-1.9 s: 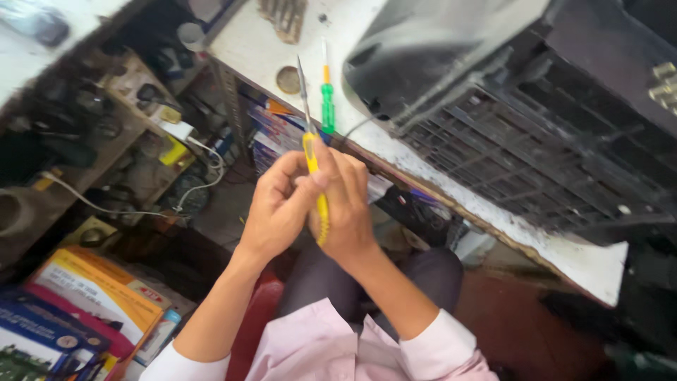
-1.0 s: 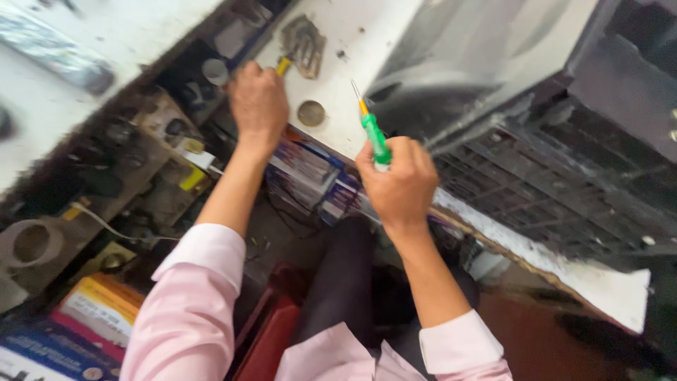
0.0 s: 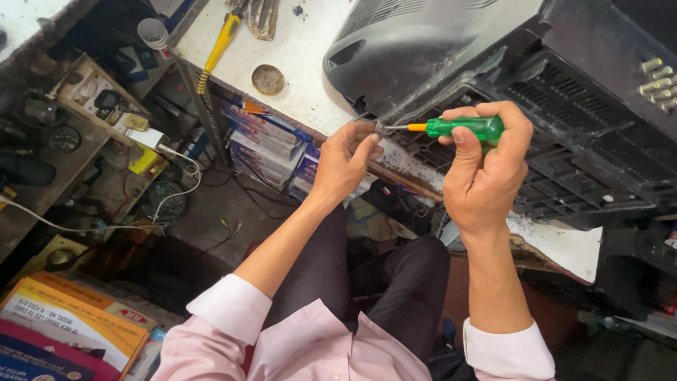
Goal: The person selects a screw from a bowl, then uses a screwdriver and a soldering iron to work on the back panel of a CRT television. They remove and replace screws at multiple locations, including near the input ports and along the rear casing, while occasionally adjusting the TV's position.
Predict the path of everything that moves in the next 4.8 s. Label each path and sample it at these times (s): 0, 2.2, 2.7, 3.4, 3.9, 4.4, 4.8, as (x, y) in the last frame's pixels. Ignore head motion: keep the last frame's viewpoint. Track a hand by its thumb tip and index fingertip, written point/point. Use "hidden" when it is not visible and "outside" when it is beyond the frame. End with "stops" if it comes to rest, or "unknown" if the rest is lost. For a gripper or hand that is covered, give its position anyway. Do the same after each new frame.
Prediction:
green-handled screwdriver: (442, 128) hidden hidden (421, 111) stops

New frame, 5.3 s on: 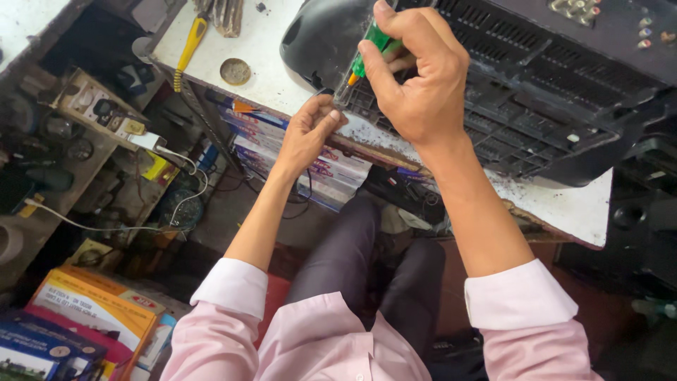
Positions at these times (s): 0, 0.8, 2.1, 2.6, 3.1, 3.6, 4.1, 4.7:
green-handled screwdriver: (361, 66) (359, 67) (353, 62) (356, 66) (369, 80) (433, 71) (399, 149) (292, 118)
left hand: (335, 114)/(335, 100) (337, 110)/(335, 96) (339, 130)/(335, 111) (238, 176)/(237, 171) (136, 124)/(138, 132) (152, 129)/(149, 139) (155, 133)/(149, 140) (80, 5)/(78, 2)
right hand: (363, 42)/(375, 18) (355, 37)/(370, 17) (354, 44)/(372, 18) (371, 53)/(382, 31) (383, 79)/(412, 48) (450, 62)/(482, 32) (400, 138)/(412, 106) (274, 130)/(277, 116)

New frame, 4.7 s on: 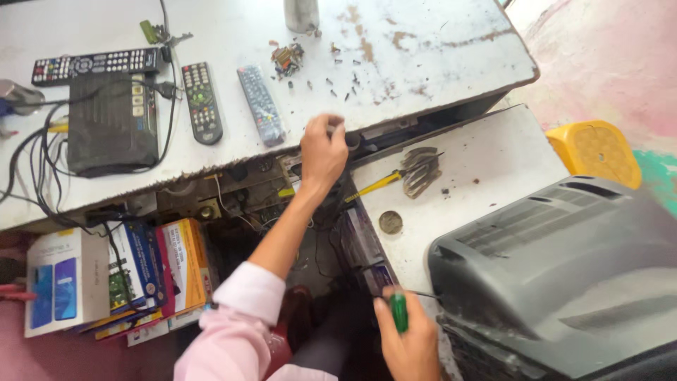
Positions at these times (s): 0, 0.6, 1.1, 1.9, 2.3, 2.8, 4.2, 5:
green-handled screwdriver: (399, 312) (400, 74) (405, 67) (405, 67) (405, 67) (405, 67) outside hidden
handful of small black screws: (341, 87) (341, 87) (341, 87) hidden hidden hidden outside outside
left hand: (341, 130)/(341, 126) (348, 166)/(371, 166) (353, 162)/(376, 160) (353, 155)/(385, 152) (355, 155)/(384, 149) (350, 158)/(380, 155) outside outside
right hand: (380, 300)/(391, 289) (401, 88)/(410, 66) (355, 85)/(362, 86) (327, 90)/(334, 77) (326, 90)/(330, 81) (348, 152)/(351, 145) outside unknown

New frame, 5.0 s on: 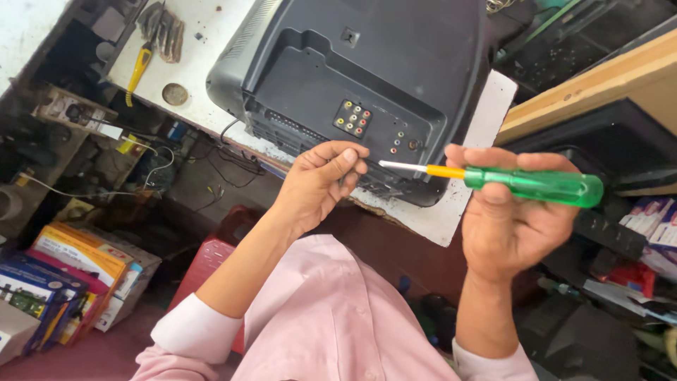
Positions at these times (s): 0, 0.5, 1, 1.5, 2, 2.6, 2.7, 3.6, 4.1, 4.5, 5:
green-handled screwdriver: (484, 178) (438, 146) (443, 128) (417, 77) (408, 70) (402, 73) (402, 72) (398, 72) (393, 63) (386, 61) (375, 53)
handful of small black screws: (341, 182) (332, 182) (324, 182) (317, 181) (309, 196) (301, 198) (302, 198) hidden hidden hidden hidden
left hand: (349, 152)/(359, 151) (349, 152)/(357, 148) (352, 142)/(363, 129) (320, 167)/(338, 159) (318, 166)/(328, 178) (310, 171)/(324, 172) (311, 172)/(325, 173) (312, 176)/(323, 174) (311, 179)/(323, 175) stops
right hand: (491, 186)/(524, 159) (445, 151)/(475, 131) (454, 133)/(497, 112) (412, 86)/(450, 65) (402, 79)/(439, 60) (394, 83)/(430, 62) (394, 82)/(430, 62) (386, 81)/(437, 51) (419, 48)/(446, 8) (407, 37)/(438, 21) (393, 27)/(435, 33)

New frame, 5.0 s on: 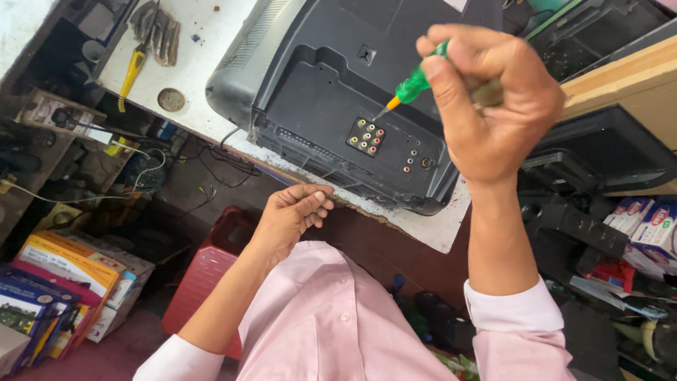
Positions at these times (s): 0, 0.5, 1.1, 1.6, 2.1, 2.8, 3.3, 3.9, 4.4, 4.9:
green-handled screwdriver: (410, 88) (415, 83) (411, 83) (420, 95) (414, 92) (412, 85) (421, 91) (417, 91) (472, 175) (476, 203)
left hand: (319, 194)/(329, 190) (320, 195)/(332, 189) (322, 198)/(332, 192) (327, 200)/(337, 194) (327, 201)/(336, 195) (332, 205)/(340, 197) (337, 205)/(343, 198) (338, 202)/(347, 195) (359, 186)/(370, 180) (375, 197)/(384, 191)
right hand: (422, 55)/(469, 65) (424, 63)/(470, 63) (423, 58)/(466, 67) (418, 65)/(470, 67) (422, 60)/(460, 63) (430, 50)/(468, 66) (435, 57)/(467, 59) (435, 66)/(480, 48) (456, 171)/(558, 164) (464, 206)/(560, 198)

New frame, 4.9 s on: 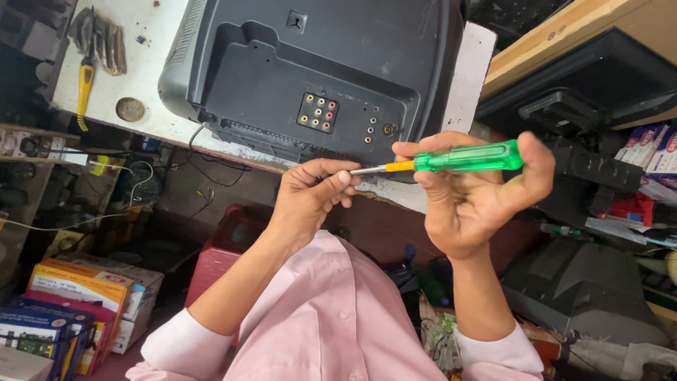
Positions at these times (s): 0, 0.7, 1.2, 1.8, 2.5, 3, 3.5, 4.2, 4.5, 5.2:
green-handled screwdriver: (434, 162) (482, 138) (447, 87) (443, 86) (437, 86) (421, 84) (418, 81) (423, 77) stops
left hand: (345, 172)/(354, 165) (356, 163)/(369, 150) (331, 188)/(339, 188) (327, 186)/(337, 187) (324, 186)/(334, 187) (333, 189)/(342, 198) (379, 115)/(379, 90) (402, 101)/(398, 80) (371, 92)/(373, 87) (332, 196)/(338, 193)
right hand: (425, 167)/(518, 142) (467, 139)/(590, 122) (431, 91)/(523, 51) (427, 89)/(516, 48) (413, 90)/(493, 41) (430, 69)/(467, 18) (410, 62)/(449, 16) (431, 52)/(465, 13) (442, 46)/(481, 45) (430, 43)/(486, 54)

